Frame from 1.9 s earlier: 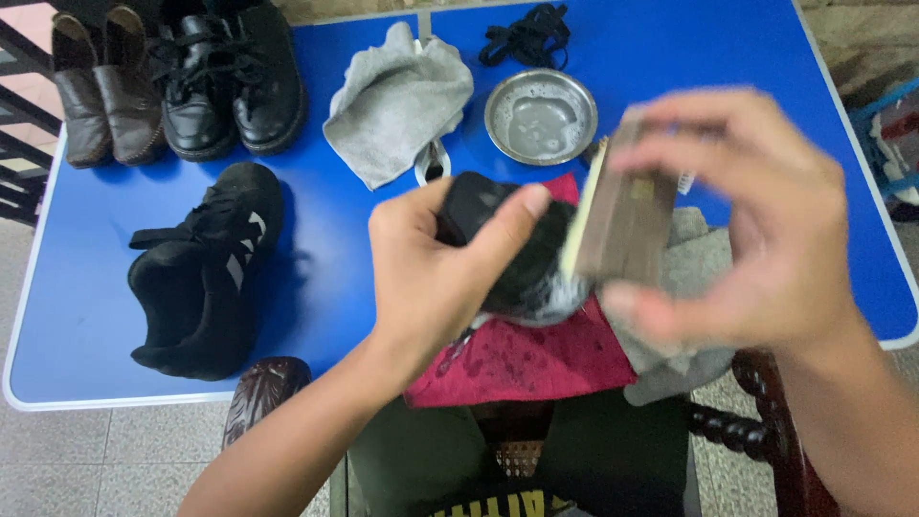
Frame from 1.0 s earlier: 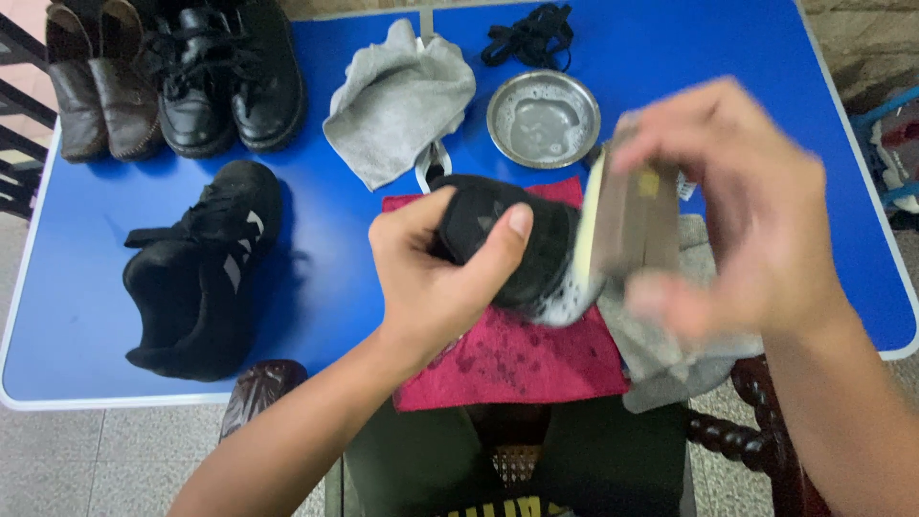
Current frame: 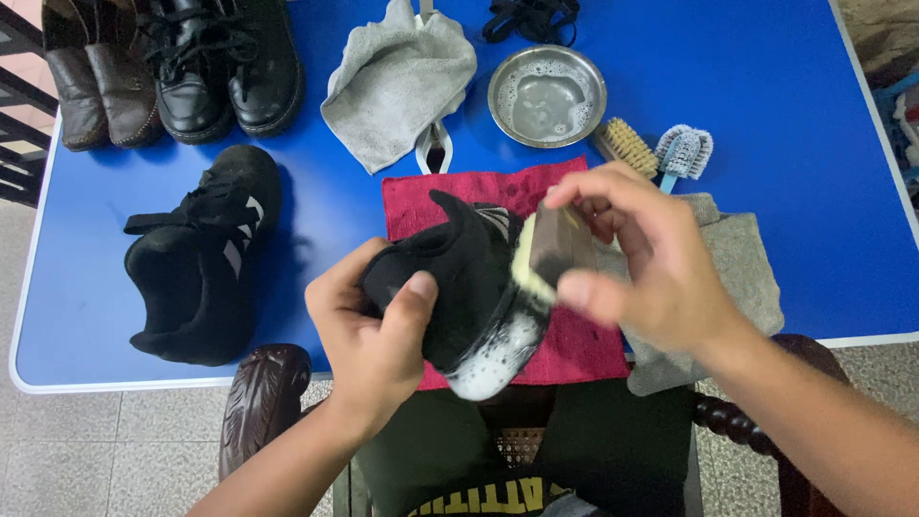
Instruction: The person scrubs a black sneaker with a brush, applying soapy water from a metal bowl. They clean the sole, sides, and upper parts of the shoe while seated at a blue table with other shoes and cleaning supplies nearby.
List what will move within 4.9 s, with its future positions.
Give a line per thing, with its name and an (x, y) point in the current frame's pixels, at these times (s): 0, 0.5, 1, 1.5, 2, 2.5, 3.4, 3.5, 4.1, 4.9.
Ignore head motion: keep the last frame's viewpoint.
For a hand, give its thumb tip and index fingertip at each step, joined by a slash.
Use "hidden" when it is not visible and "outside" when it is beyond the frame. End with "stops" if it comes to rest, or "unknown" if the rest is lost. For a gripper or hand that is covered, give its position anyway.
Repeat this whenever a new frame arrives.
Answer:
black sneaker with white stripes, unlaced: (467, 290) (449, 305) (436, 296) (430, 287) (426, 286) (468, 282) (476, 273) (478, 288) (458, 292) (409, 243)
brown wooden block brush with yellow logo: (550, 251) (538, 283) (536, 246) (541, 239) (543, 240) (562, 306) (593, 280) (569, 246) (556, 279) (543, 214)
left hand: (426, 278)/(397, 312) (414, 300)/(399, 315) (374, 274)/(374, 297) (363, 257)/(357, 282) (361, 252)/(355, 274) (443, 242)/(418, 277) (441, 241)/(405, 285) (442, 260)/(403, 299) (416, 272)/(383, 312) (324, 184)/(315, 226)
right hand: (565, 287)/(547, 209) (546, 333)/(537, 243) (533, 275)/(544, 211) (534, 268)/(545, 211) (539, 262)/(543, 212) (564, 382)/(546, 241) (604, 338)/(586, 228) (578, 284)/(568, 215) (555, 338)/(552, 239) (531, 217)/(546, 181)

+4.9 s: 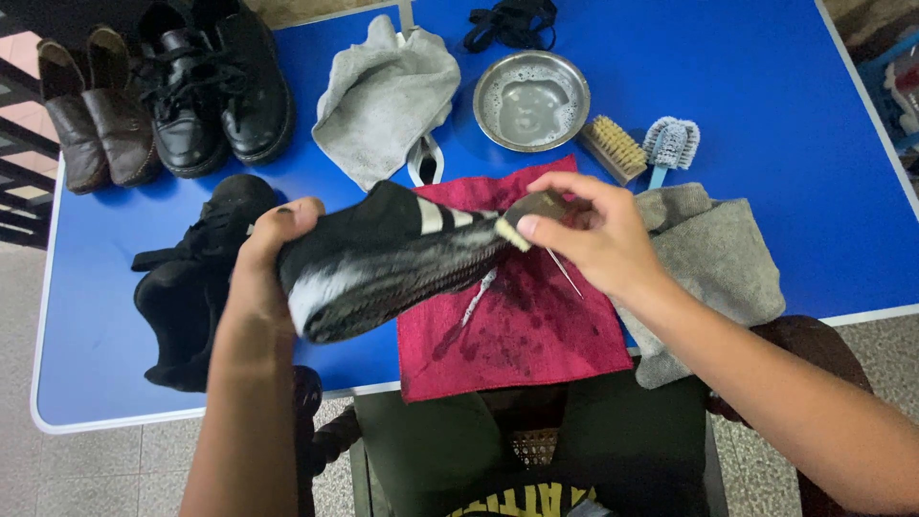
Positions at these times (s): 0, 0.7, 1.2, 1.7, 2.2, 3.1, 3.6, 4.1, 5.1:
black sneaker with white stripes, unlaced: (402, 258) (393, 266) (397, 266) (387, 270) (382, 269) (405, 290) (423, 316) (434, 314) (456, 128)
brown wooden block brush with yellow logo: (531, 218) (513, 247) (545, 232) (529, 249) (528, 252) (531, 248) (512, 293) (511, 339) (508, 170)
left hand: (315, 209)/(309, 250) (317, 244)/(309, 259) (312, 239)/(303, 255) (309, 238)/(298, 255) (302, 235)/(294, 252) (352, 249)/(338, 274) (397, 271)/(379, 306) (398, 266)/(377, 301) (424, 108)/(407, 77)
right hand: (520, 223)/(532, 186) (507, 263)/(520, 210) (534, 259)/(543, 217) (527, 281)/(534, 225) (530, 272)/(534, 218) (504, 266)/(522, 213) (504, 309)/(513, 245) (505, 370)/(517, 279) (498, 210)/(502, 167)

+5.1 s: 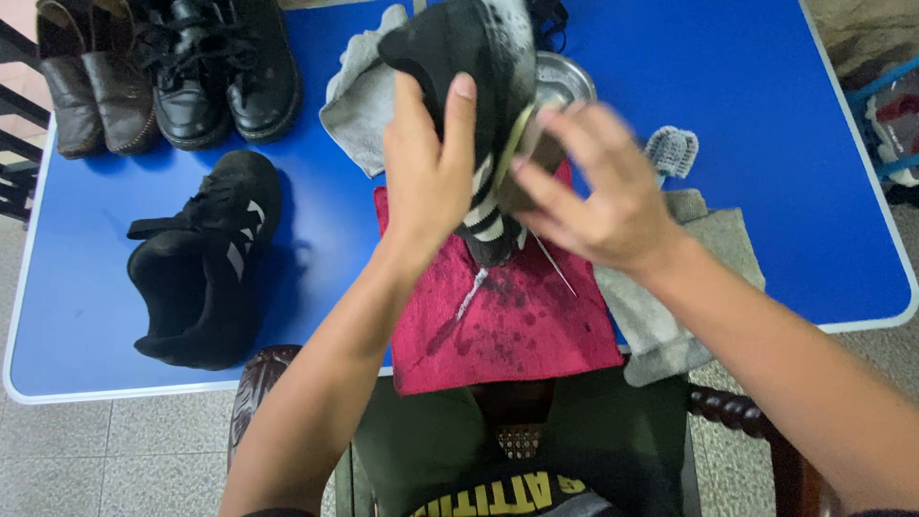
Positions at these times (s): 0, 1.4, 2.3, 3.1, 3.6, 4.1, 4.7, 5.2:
black sneaker with white stripes, unlaced: (485, 108) (451, 298) (449, 298) (454, 256) (454, 258) (457, 259) (456, 268) (453, 271)
brown wooden block brush with yellow logo: (528, 155) (514, 213) (489, 275) (495, 286) (492, 322) (500, 239) (497, 238) (491, 314)
left hand: (459, 84)/(441, 53) (468, 197)/(427, 224) (462, 190)/(427, 222) (443, 182)/(451, 176) (442, 183)/(445, 176) (447, 186)/(450, 186) (454, 196)/(442, 209) (449, 197)/(437, 212)
right hand: (513, 196)/(525, 150) (502, 269)/(498, 216) (484, 321)/(470, 262) (492, 338)/(494, 268) (501, 357)/(524, 305) (500, 296)/(532, 251) (503, 299)/(531, 251) (498, 352)/(532, 301)

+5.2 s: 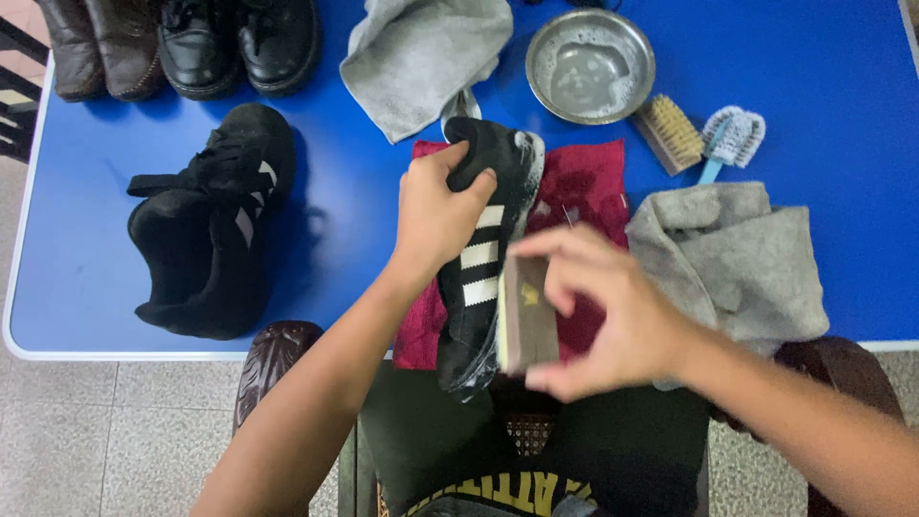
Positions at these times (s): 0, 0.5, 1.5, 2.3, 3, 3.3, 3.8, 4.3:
black sneaker with white stripes, unlaced: (482, 254) (486, 256) (514, 238) (490, 186) (487, 187) (489, 187) (488, 192) (472, 182)
brown wooden block brush with yellow logo: (527, 309) (546, 257) (574, 221) (597, 291) (572, 244) (570, 267) (541, 346) (560, 326)
left hand: (484, 171)/(468, 187) (493, 177)/(480, 159) (529, 247)/(486, 274) (510, 218)/(489, 216) (503, 223)/(485, 207) (502, 225)/(485, 209) (485, 210)/(464, 207) (460, 195)/(430, 194)
right hand: (532, 351)/(577, 299) (537, 318)/(584, 282) (565, 262)/(610, 235) (597, 348)/(583, 240) (561, 320)/(609, 243) (555, 339)/(610, 274) (527, 386)/(571, 351) (534, 366)/(605, 322)

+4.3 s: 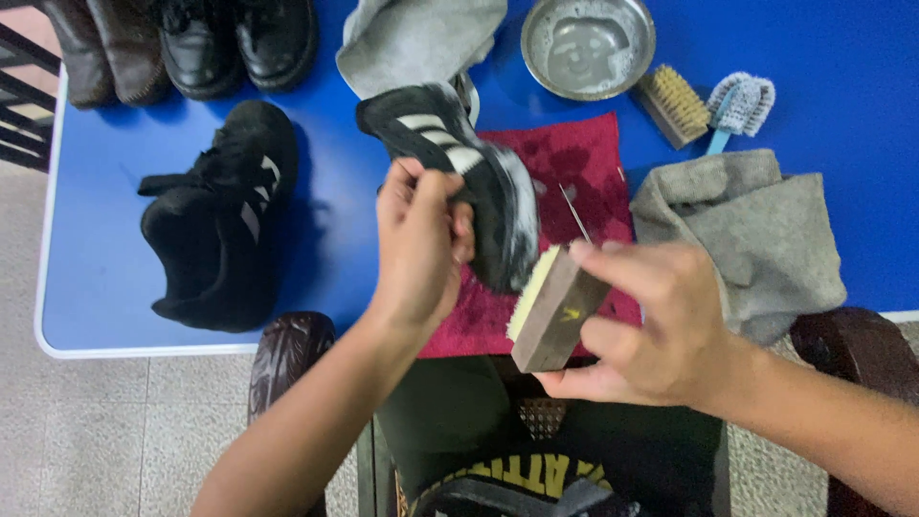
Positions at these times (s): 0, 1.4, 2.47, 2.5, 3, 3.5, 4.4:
black sneaker with white stripes, unlaced: (467, 169) (529, 176) (518, 171) (524, 169) (558, 206) (546, 222) (537, 192)
brown wooden block brush with yellow logo: (557, 309) (684, 132) (754, 109) (757, 110) (739, 169) (731, 160) (727, 134)
left hand: (455, 182)/(425, 183) (470, 230)/(538, 198) (491, 213)/(511, 130) (493, 212)/(508, 127) (564, 268)/(484, 209) (574, 251)/(495, 260) (549, 236)/(442, 235)
right hand: (535, 350)/(600, 303) (726, 121)/(731, 140) (807, 108)/(823, 105) (809, 122)/(835, 103) (740, 254)/(851, 124) (715, 208)/(828, 110) (726, 197)/(836, 102)

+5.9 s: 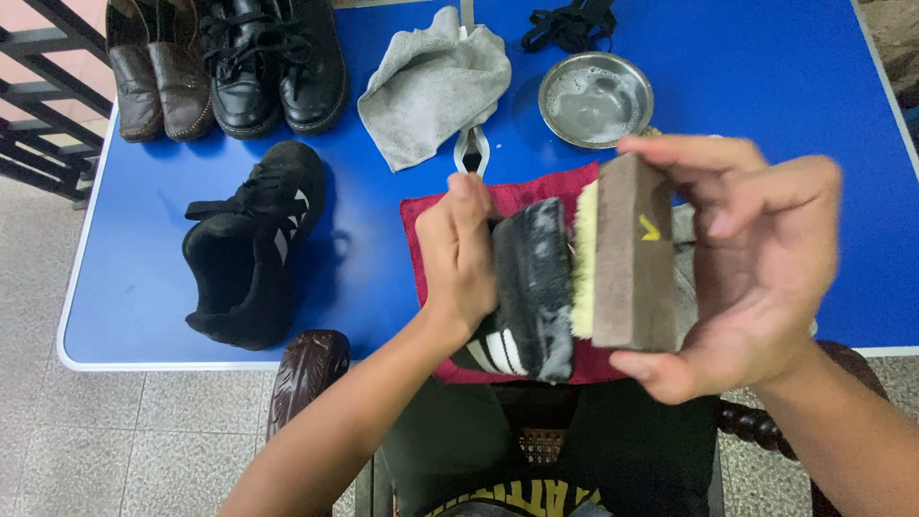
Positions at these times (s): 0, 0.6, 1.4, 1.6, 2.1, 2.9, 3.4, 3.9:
black sneaker with white stripes, unlaced: (520, 294) (558, 298) (552, 280) (558, 290) (556, 293) (540, 259) (517, 250) (447, 231)
brown wooden block brush with yellow logo: (625, 254) (684, 207) (673, 186) (687, 261) (661, 214) (663, 207) (635, 217) (587, 277)
left hand: (458, 183)/(477, 233) (553, 177)/(526, 230) (534, 152)/(508, 214) (547, 159)/(518, 216) (538, 159)/(510, 217) (513, 135)/(493, 198) (483, 122)/(461, 180) (362, 119)/(374, 178)
right hand: (627, 362)/(738, 212) (652, 371)/(677, 217) (668, 351)/(762, 201) (691, 365)/(772, 219) (682, 277)/(721, 144) (649, 327)/(742, 184) (564, 328)/(684, 256) (581, 334)/(619, 281)

